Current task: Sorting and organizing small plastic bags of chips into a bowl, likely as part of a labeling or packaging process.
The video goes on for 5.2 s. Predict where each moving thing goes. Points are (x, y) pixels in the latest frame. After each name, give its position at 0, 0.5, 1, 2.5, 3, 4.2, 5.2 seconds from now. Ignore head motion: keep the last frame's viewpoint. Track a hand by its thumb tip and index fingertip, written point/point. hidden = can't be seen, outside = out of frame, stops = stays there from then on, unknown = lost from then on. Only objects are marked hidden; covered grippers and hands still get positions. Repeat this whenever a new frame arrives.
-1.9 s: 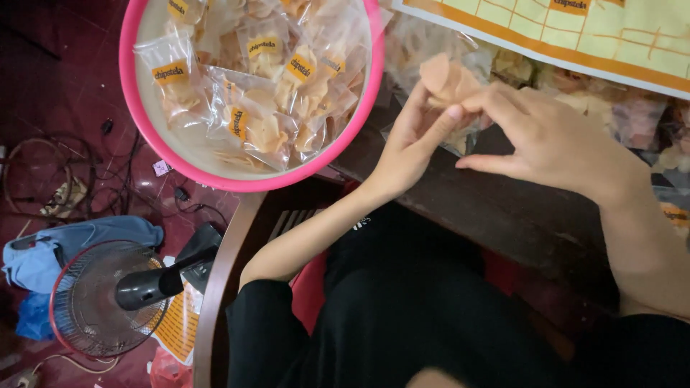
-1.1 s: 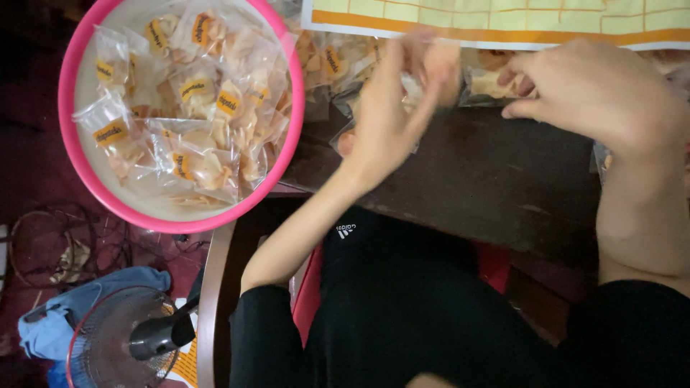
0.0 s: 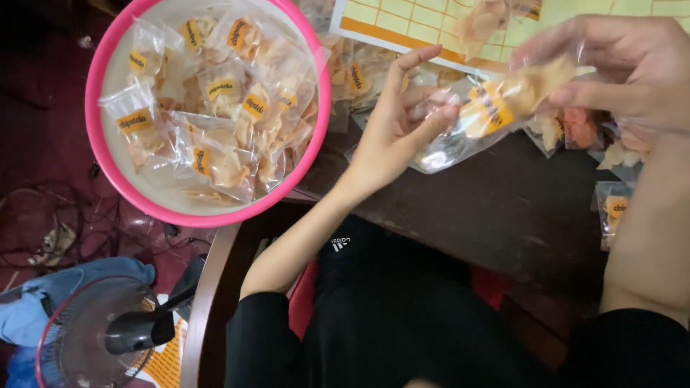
labeled bag of golden chips: (507, 99) (468, 80) (417, 122) (442, 145) (586, 165) (398, 131) (233, 29)
labeled bag of salmon-pink chips: hidden hidden hidden (444, 183) (591, 206) (392, 183) (229, 57)
labeled bag of orange chips: (615, 212) (615, 212) (615, 212) (615, 212) (676, 186) (389, 145) (173, 3)
left hand: (452, 116)/(435, 48) (435, 136)/(372, 54) (389, 145)/(382, 114) (447, 163)/(439, 118) (626, 185)/(627, 119) (337, 163)/(355, 104) (173, 50)/outside
right hand: (558, 94)/(537, 59) (487, 93)/(494, 51) (435, 131)/(456, 131) (513, 107)/(501, 73) (684, 188)/outside (409, 161)/(407, 142) (177, 37)/outside

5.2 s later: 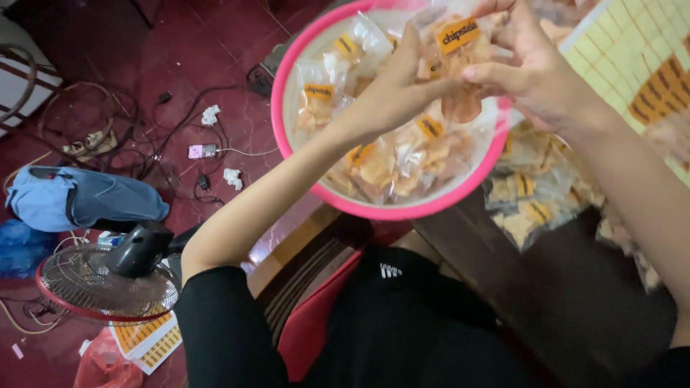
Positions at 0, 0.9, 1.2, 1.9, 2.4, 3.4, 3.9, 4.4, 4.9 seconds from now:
labeled bag of golden chips: (442, 73) (399, 78) (389, 74) (394, 68) (406, 74) stops
labeled bag of salmon-pink chips: (458, 102) (406, 105) (396, 103) (398, 99) (465, 55) (465, 68) stops
labeled bag of orange chips: (460, 43) (419, 15) (422, 25) (409, 26) (407, 38) stops
labeled bag of red-orange chips: (677, 262) (677, 262) (677, 262) (677, 262) (677, 262) (677, 262) (677, 262) (677, 262) outside
left hand: (459, 84)/(441, 21) (407, 81)/(374, 16) (393, 80)/(363, 20) (399, 74)/(373, 17) (399, 84)/outside (460, 123)/(443, 25) (593, 285)/(655, 238) outside outside
right hand: (472, 77)/(481, 17) (429, 32)/(425, 15) (436, 39)/(430, 13) (411, 16)/outside (461, 23)/outside (485, 44)/(469, 14) (647, 175)/(605, 148) outside outside

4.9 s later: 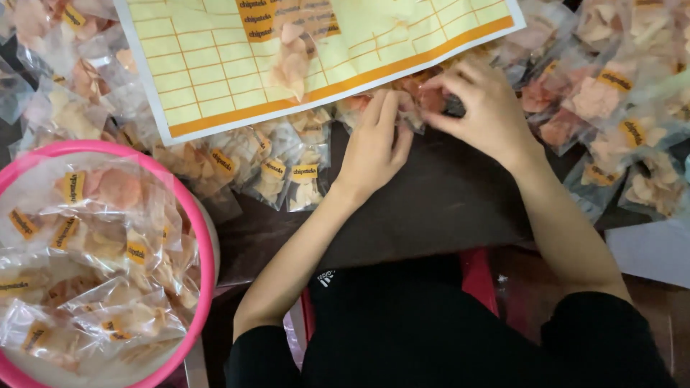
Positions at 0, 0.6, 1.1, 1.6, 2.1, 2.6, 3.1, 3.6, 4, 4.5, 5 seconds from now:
labeled bag of red-orange chips: (433, 99) (427, 95) (425, 118) (375, 81) (408, 101) (404, 123) (412, 137) (387, 123) (406, 134) (406, 149) hidden
labeled bag of pale yellow chips: hidden hidden hidden (421, 85) (457, 100) (422, 114) (398, 102) (372, 82) (402, 94) (406, 113) hidden
labeled bag of yellow-orange chips: hidden hidden hidden hidden hidden hidden hidden (435, 94) (453, 76) (445, 111) (421, 122)
left hand: (403, 129)/(409, 103) (415, 112)/(427, 123) (426, 138)/(439, 116) (384, 96)/(374, 70) (416, 116)/(413, 70) (449, 144)/(424, 89) (413, 114)/(412, 101) (383, 97)/(362, 74) (407, 111)/(392, 75) (408, 125)/(406, 96) (418, 140)/(414, 93)
right hand: (425, 111)/(432, 90) (435, 102)/(440, 102) (465, 85)/(457, 74) (431, 107)/(422, 93) (482, 83)/(492, 73) (472, 109)/(455, 93) (443, 103)/(439, 88) (430, 106)/(425, 94) (484, 82)/(497, 81) (468, 128)/(475, 134) (453, 135)/(449, 149)

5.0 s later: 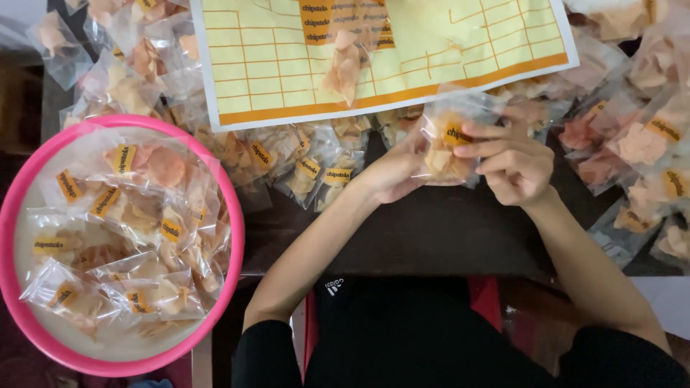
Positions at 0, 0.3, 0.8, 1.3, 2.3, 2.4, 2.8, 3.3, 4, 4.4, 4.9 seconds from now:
labeled bag of yellow-orange chips: (453, 142) (450, 139) (448, 135) (455, 148) (239, 174) (189, 195) (107, 253) (124, 293) (116, 260) (135, 239) (124, 261)
left hand: (448, 161)/(448, 111) (427, 143)/(453, 119) (450, 136)/(456, 122) (458, 163)/(450, 117) (161, 264)/(136, 232) (103, 288)/(79, 257) (52, 331)/outside (65, 362)/(12, 347) outside (10, 318)/outside (70, 362)/(41, 323)
right hand: (485, 161)/(479, 174) (479, 159)/(474, 176) (482, 150)/(470, 157) (480, 143)/(500, 85) (209, 225)/(157, 202) (156, 256)/(92, 224) (75, 311)/outside (72, 360)/(11, 335) (62, 324)/outside (68, 274)/(17, 251) (63, 294)/(42, 289)

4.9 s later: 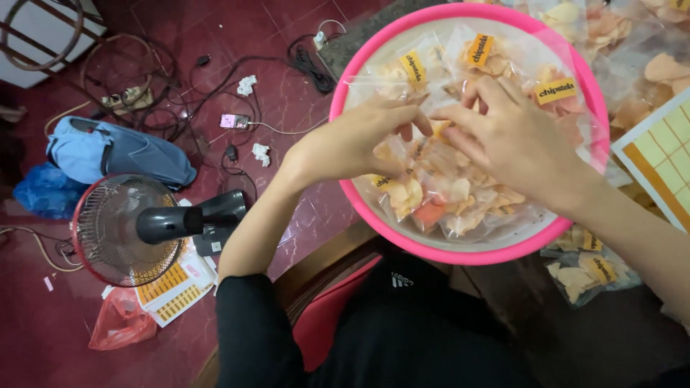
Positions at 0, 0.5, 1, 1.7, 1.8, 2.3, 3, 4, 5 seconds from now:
labeled bag of pale yellow chips: (395, 189) (404, 173) (489, 78) (473, 95) stops
labeled bag of cream chips: (588, 275) (588, 275) (588, 275) (588, 275) (588, 275) (588, 275) (588, 275) (587, 278) (568, 246)
labeled bag of cream chips: (577, 239) (577, 239) (577, 239) (577, 239) (577, 239) (577, 239) (577, 239) (577, 239) (624, 238)
left hand: (393, 178)/(422, 136) (403, 151)/(428, 119) (475, 51)/(500, 1) (495, 46)/outside (555, 42)/outside (633, 330)/outside (572, 260)/(611, 242) (593, 278)/(607, 235) (593, 258)/(592, 220)
right hand: (451, 133)/(441, 113) (435, 169)/(434, 161) (530, 61)/(528, 62) (532, 61)/(536, 33) (554, 55)/(546, 19) outside/(685, 166) (637, 290)/(668, 273) (612, 289)/(665, 280) (616, 277)/(639, 246)

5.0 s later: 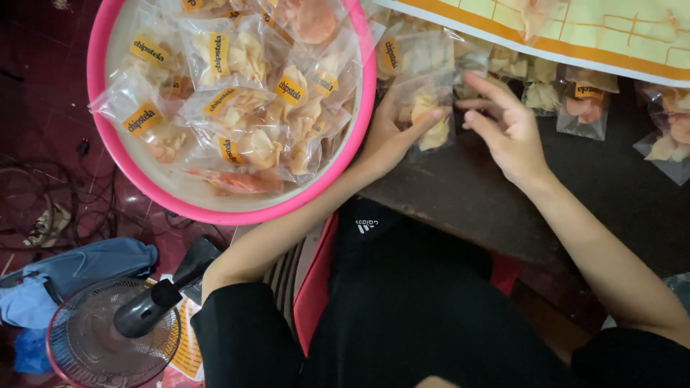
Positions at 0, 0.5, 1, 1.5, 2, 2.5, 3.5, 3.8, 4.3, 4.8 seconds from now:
labeled bag of cream chips: (428, 116) (427, 112) (437, 110) (449, 115) (402, 125) (234, 119) (264, 158) stops
labeled bag of cream chips: (466, 73) (501, 74) (448, 147) (463, 136) (442, 121) (263, 76) (250, 118) (254, 117) (259, 96) (301, 7)
left hand: (437, 118)/(422, 81) (426, 108)/(417, 57) (449, 131)/(441, 69) (442, 127)/(436, 75) (363, 152)/(312, 82) (124, 171)/(31, 147) (184, 190)/(91, 157) (196, 188)/(128, 146) (163, 182)/(75, 146) (195, 149)/(115, 90)
right hand: (469, 120)/(468, 77) (536, 101)/(546, 95) (480, 128)/(481, 113) (474, 115)/(462, 105) (382, 174)/(344, 53) (188, 172)/(92, 97) (172, 184)/(181, 148) (177, 184)/(183, 141) (197, 159)/(152, 127) (257, 62)/(249, 38)

